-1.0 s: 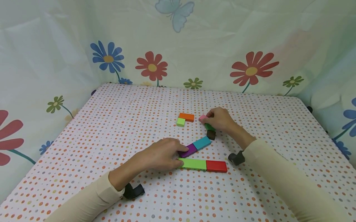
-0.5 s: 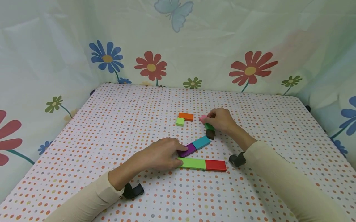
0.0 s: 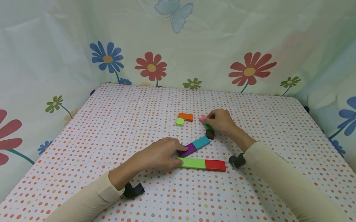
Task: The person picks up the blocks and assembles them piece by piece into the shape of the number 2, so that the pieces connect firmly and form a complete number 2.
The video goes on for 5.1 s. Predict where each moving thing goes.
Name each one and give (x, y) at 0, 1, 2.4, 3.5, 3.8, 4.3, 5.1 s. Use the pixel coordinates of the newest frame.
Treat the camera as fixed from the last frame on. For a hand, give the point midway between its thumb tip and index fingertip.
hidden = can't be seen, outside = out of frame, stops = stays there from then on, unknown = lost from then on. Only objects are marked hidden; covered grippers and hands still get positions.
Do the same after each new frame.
left hand: (192, 157) (190, 142) (195, 118) (202, 118) (201, 116) (191, 119) (187, 125)
right hand: (214, 120) (221, 124) (218, 155) (219, 160) (219, 160) (218, 160) (221, 163)

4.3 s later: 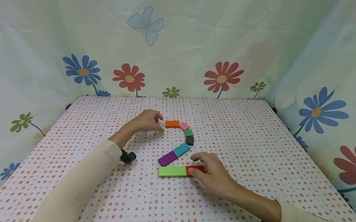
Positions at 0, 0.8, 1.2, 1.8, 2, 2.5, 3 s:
small lime green square block: (160, 132) (160, 129) (160, 126) stops

